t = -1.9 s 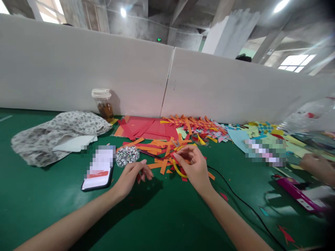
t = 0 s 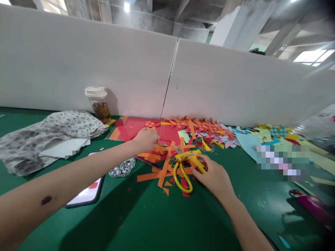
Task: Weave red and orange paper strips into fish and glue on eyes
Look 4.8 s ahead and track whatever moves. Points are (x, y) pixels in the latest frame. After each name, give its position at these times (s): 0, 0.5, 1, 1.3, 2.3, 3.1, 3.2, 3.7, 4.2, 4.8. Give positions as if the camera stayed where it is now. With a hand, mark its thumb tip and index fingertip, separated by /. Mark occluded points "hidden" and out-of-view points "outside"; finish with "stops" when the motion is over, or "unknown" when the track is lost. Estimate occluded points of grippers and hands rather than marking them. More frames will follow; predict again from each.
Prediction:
yellow hot glue gun: (193, 158) (216, 152) (216, 152) (216, 152) (219, 155) stops
orange paper strip: hidden (158, 148) (154, 129) (153, 110) (161, 171) (162, 174) (162, 173) (161, 168) (169, 154) (168, 162)
left hand: (157, 144)/(156, 145) (161, 152)/(157, 147) (153, 134)/(152, 132) (148, 115)/(152, 114) (159, 186)/(161, 172) (158, 189)/(161, 177) (159, 189)/(160, 176) (156, 186)/(157, 176) (156, 184)/(157, 175) (156, 182)/(159, 177)
right hand: (193, 166)/(198, 157) (219, 159)/(222, 157) (218, 159)/(221, 155) (218, 157)/(224, 153) (165, 161)/(163, 159) (165, 162)/(163, 161) (165, 163)/(164, 159) (171, 163)/(169, 151) (164, 166)/(163, 153) (172, 166)/(165, 163)

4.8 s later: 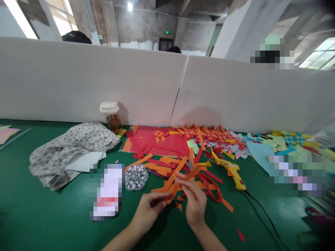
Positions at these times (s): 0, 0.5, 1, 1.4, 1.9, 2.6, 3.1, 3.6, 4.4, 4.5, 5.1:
orange paper strip: (181, 181) (170, 194) (172, 187) (169, 185) (171, 189) (171, 183) (171, 185) (167, 185) (168, 184) (167, 184) (164, 182)
left hand: (170, 201)/(172, 195) (169, 206)/(172, 193) (165, 193)/(168, 191) (171, 203)/(170, 200) (170, 209)/(168, 192) (166, 198)/(166, 190) (160, 189)/(158, 181) (156, 183)/(152, 181) (159, 184)/(158, 183) (158, 183)/(157, 182) (153, 181)/(153, 181)
right hand: (184, 186)/(178, 182) (185, 186)/(179, 174) (180, 179)/(187, 168) (176, 185)/(180, 171) (179, 180)/(182, 174) (179, 178)/(187, 166) (175, 180)/(179, 175) (178, 177)/(183, 177) (176, 179)/(180, 180) (175, 179)/(179, 179) (175, 183)/(178, 179)

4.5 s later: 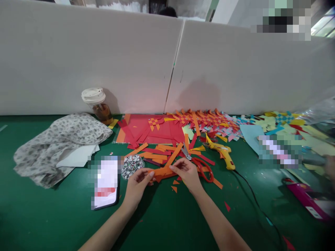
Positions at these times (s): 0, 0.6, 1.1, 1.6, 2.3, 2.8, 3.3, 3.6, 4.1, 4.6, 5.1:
orange paper strip: (163, 172) (160, 170) (160, 167) (159, 170) (159, 169) (162, 170) (170, 176) (154, 179) (157, 179) (188, 163) (230, 151)
left hand: (154, 173)/(153, 171) (149, 170)/(149, 171) (148, 171)/(148, 183) (153, 174)/(151, 167) (150, 170)/(151, 169) (151, 173)/(152, 171) (154, 176)/(152, 184) (158, 181)/(157, 188) (138, 167)/(143, 177) (137, 166)/(139, 180) (136, 167)/(137, 181)
right hand: (170, 167)/(175, 166) (171, 171)/(174, 166) (172, 169)/(174, 165) (171, 170)/(174, 167) (172, 171)/(174, 166) (172, 168)/(173, 165) (187, 174)/(183, 171) (171, 195)/(162, 193) (174, 194)/(167, 194) (202, 168)/(205, 166) (227, 163)/(226, 166)

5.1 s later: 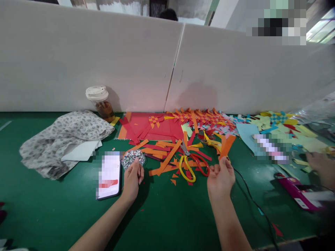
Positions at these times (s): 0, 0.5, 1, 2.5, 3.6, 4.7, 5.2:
orange paper strip: (226, 146) (165, 170) (158, 171) (160, 170) (171, 170) (190, 150) (192, 153)
left hand: (139, 160)/(139, 174) (159, 174)/(152, 155) (151, 166)/(152, 165) (154, 168)/(154, 165) (154, 171)/(151, 160) (157, 176)/(158, 178) (154, 173)/(155, 163)
right hand: (223, 157)/(222, 160) (178, 170)/(178, 171) (170, 171)/(170, 173) (171, 170)/(172, 169) (182, 169)/(180, 170) (195, 158)/(197, 154) (173, 166)/(170, 156)

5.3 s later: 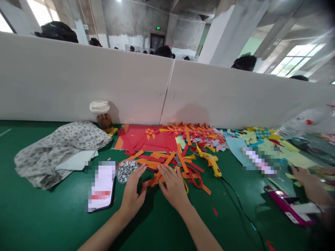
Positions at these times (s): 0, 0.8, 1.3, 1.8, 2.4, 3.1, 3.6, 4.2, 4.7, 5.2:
long orange paper strip: (162, 169) (161, 171) (148, 174) (156, 182) (168, 176) (158, 183) (155, 186) (157, 190) (155, 192) (157, 196)
left hand: (146, 183)/(147, 170) (148, 183)/(147, 171) (149, 182)/(147, 168) (157, 197)/(151, 169) (151, 184)/(147, 170) (151, 183)/(156, 186) (153, 184)/(154, 192) (152, 190)/(154, 193) (152, 184)/(151, 188) (152, 184)/(151, 186)
right hand: (160, 179)/(158, 167) (164, 183)/(158, 179) (152, 200)/(146, 193) (162, 179)/(168, 163) (177, 170)/(178, 171) (159, 190)/(159, 189) (155, 191)/(156, 192) (155, 190)/(158, 180) (152, 195)/(154, 180) (153, 191)/(155, 182)

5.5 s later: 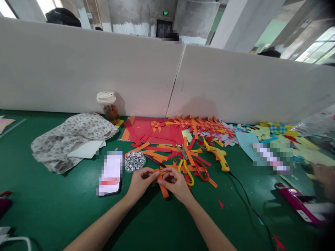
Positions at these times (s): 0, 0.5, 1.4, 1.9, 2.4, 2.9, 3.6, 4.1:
long orange paper strip: (163, 185) (163, 185) (157, 171) (162, 166) (162, 166) (163, 166) (158, 170) (157, 173)
left hand: (159, 173)/(158, 176) (158, 173)/(158, 176) (151, 165)/(151, 167) (152, 165)/(152, 165) (153, 166)/(152, 166) (152, 166)/(152, 166) (158, 170)/(152, 163) (158, 171)/(152, 166)
right hand: (159, 181)/(162, 172) (159, 182)/(163, 172) (163, 176)/(164, 171) (174, 166)/(176, 166) (175, 165)/(175, 162) (177, 165)/(177, 161) (169, 171)/(171, 166) (161, 179)/(163, 175)

